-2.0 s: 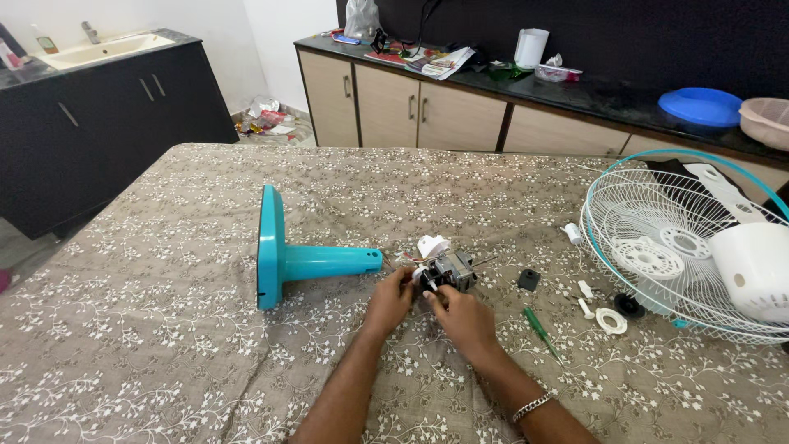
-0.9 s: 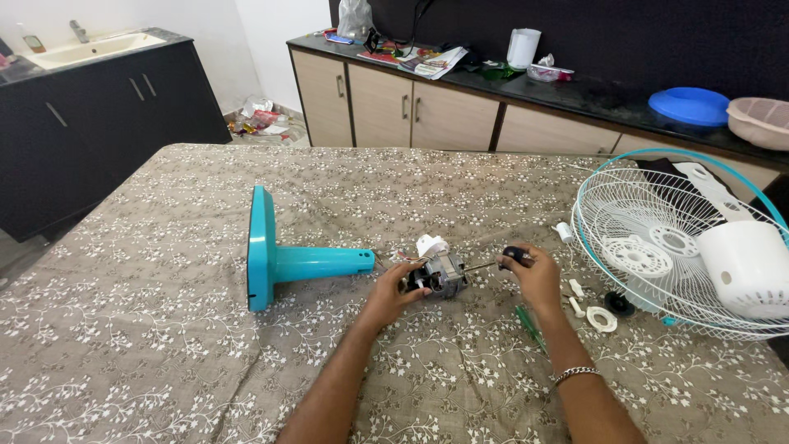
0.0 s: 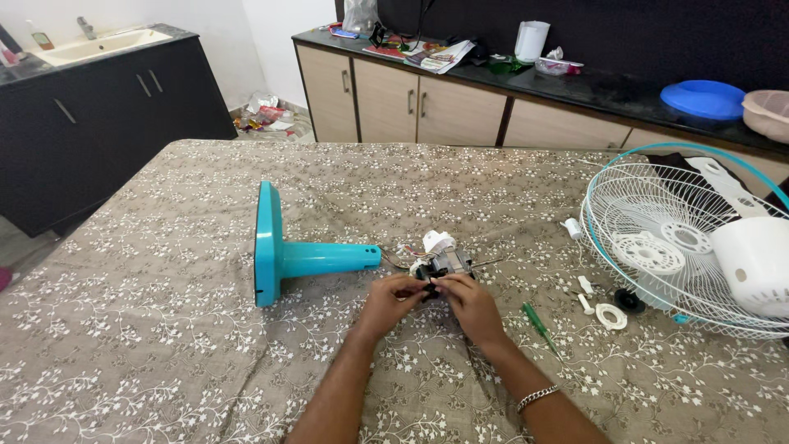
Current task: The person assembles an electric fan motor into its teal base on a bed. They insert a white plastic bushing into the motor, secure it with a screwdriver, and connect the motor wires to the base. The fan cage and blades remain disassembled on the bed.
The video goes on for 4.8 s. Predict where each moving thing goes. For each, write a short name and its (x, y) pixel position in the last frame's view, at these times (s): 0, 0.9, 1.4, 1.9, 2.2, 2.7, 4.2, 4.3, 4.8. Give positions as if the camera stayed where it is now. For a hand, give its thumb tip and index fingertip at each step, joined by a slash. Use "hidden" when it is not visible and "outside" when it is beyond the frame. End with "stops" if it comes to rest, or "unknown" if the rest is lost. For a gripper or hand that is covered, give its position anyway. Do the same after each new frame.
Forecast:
grey metal fan motor: (449, 266) (448, 267) (447, 270) (451, 274) (452, 275) (453, 271) (441, 252) stops
black plastic gearbox cover: (433, 287) (426, 279) (423, 280) (422, 280) (424, 281) (426, 280) (417, 265) stops
left hand: (424, 295)/(426, 284) (424, 292)/(421, 265) (428, 289)/(425, 267) (430, 289)/(427, 256) (434, 291)/(426, 261) (433, 293)/(428, 266) (421, 271)/(411, 259) stops
right hand: (443, 292)/(434, 280) (436, 301)/(434, 282) (464, 290)/(461, 282) (566, 291)/(569, 289) (548, 304)/(552, 304) (551, 300)/(558, 302) (430, 288)/(426, 287) stops

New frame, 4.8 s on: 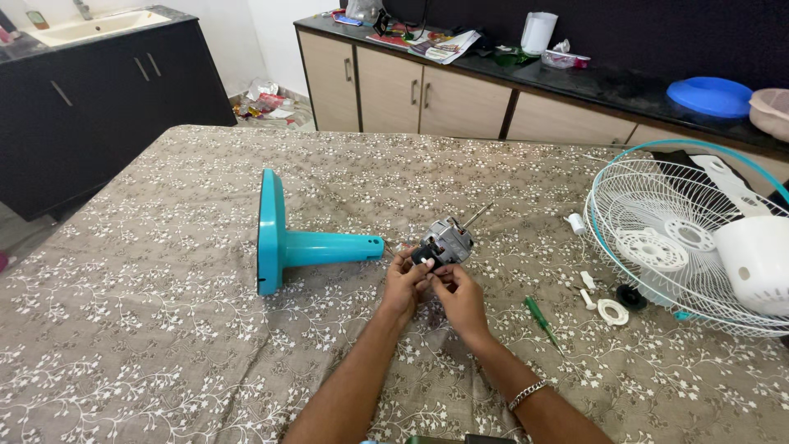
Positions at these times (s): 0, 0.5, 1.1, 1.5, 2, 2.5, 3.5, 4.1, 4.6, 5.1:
grey metal fan motor: (446, 243) (432, 237) (430, 233) (428, 230) (428, 232) (432, 232) (434, 234) (429, 233) (429, 231) (437, 233)
green-handled screwdriver: (541, 321) (541, 320) (542, 318) (487, 267) (448, 256) (439, 267) (438, 272) (431, 269) stops
left hand: (427, 262)/(417, 250) (415, 255)/(406, 249) stops
right hand: (432, 277)/(435, 276) (496, 272)/(501, 273) (525, 311)/(534, 304) (494, 264)/(489, 256) (448, 261)/(448, 249) (433, 274)/(436, 259) (435, 277)/(438, 264) (427, 278)/(423, 269) (423, 282)/(420, 271) (430, 280)/(423, 266)

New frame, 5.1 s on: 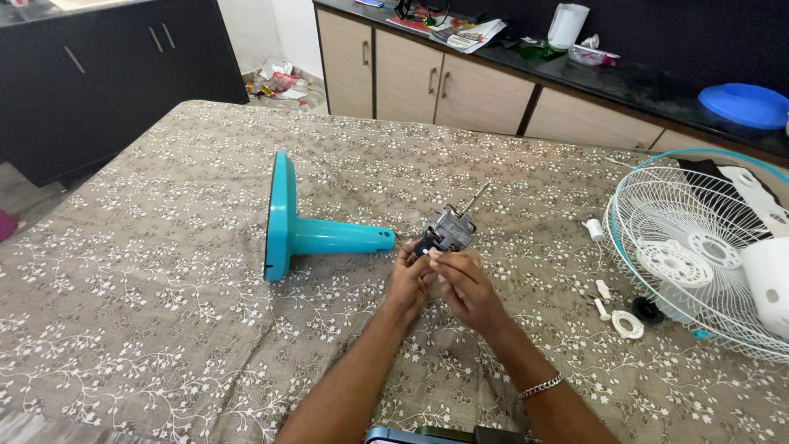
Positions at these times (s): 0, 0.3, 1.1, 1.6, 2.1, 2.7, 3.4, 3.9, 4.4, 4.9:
green-handled screwdriver: (440, 274) (442, 271) (448, 271) (446, 271) (447, 271) (448, 274) (444, 276) (451, 283) (455, 281) (455, 277)
right hand: (442, 280)/(436, 266) (438, 278)/(435, 269) (452, 280)/(448, 261) (446, 281)/(443, 262) (449, 277)/(449, 256) (443, 286)/(445, 261) (442, 287)/(442, 279) (445, 285)/(450, 288) (440, 280)/(461, 272) (451, 285)/(467, 277)

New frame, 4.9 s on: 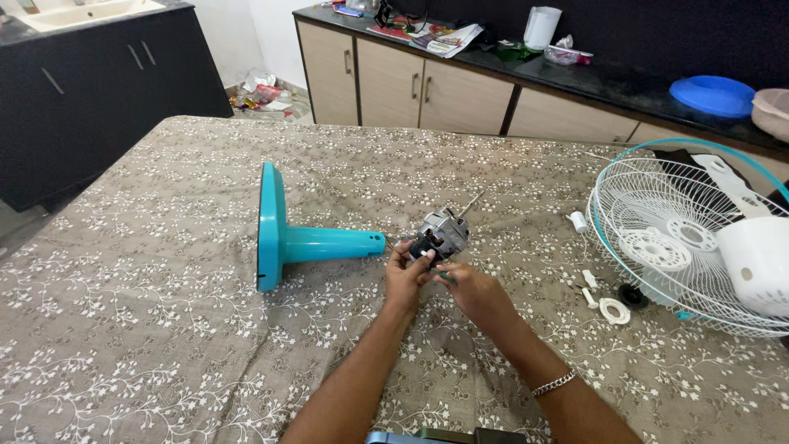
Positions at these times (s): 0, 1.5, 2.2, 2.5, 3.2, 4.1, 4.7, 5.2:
grey metal fan motor: (444, 234) (464, 265) stops
black plastic gearbox cover: (422, 249) (442, 276) (442, 276) (441, 276) (444, 275) (444, 272) (438, 276) (435, 271)
green-handled screwdriver: (444, 275) (459, 301) (455, 307) (451, 301) (450, 300) (455, 310) (521, 272) (508, 289)
left hand: (429, 253)/(415, 244) (431, 299)/(434, 263) (438, 296)/(446, 259) (438, 295)/(446, 259) (436, 295)/(447, 258) (437, 294)/(445, 256) (465, 289)/(440, 252) (453, 279)/(445, 251)
right hand: (441, 283)/(455, 273) (466, 308)/(466, 308) (455, 314)/(458, 309) (454, 313)/(459, 307) (450, 304)/(454, 307) (452, 294)/(451, 308) (510, 272)/(510, 256) (509, 281)/(519, 277)

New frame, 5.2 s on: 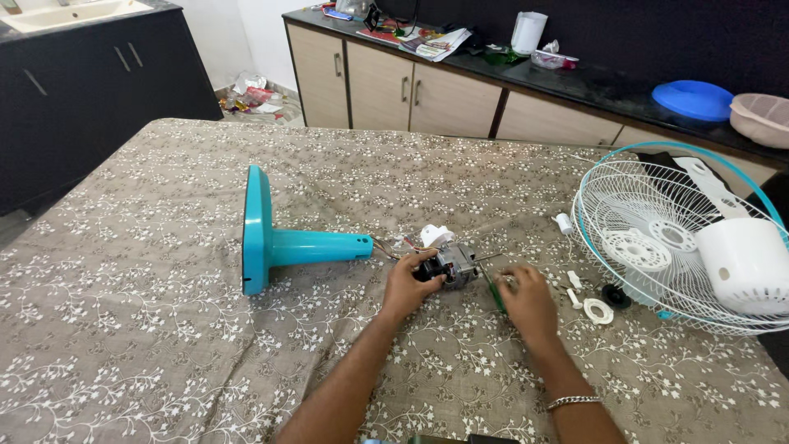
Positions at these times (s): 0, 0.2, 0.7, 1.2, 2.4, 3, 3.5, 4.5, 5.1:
black plastic gearbox cover: (425, 271) (424, 276) (422, 279) (434, 284) (443, 277) stops
white plastic pin bushing: (573, 298) (573, 297) (572, 293) (564, 270) (466, 277) stops
left hand: (443, 280)/(435, 252) (440, 288)/(439, 258) (439, 293)/(435, 259) (435, 302)/(430, 273) (457, 292)/(461, 259) (434, 286)/(450, 256) stops
right hand: (498, 282)/(508, 277) (545, 272)/(558, 269) (562, 300)/(583, 298) (559, 273)/(561, 277) (475, 283)/(473, 273) (465, 288)/(465, 279) (477, 281)/(473, 270) (473, 281)/(478, 259) (469, 286)/(471, 274)

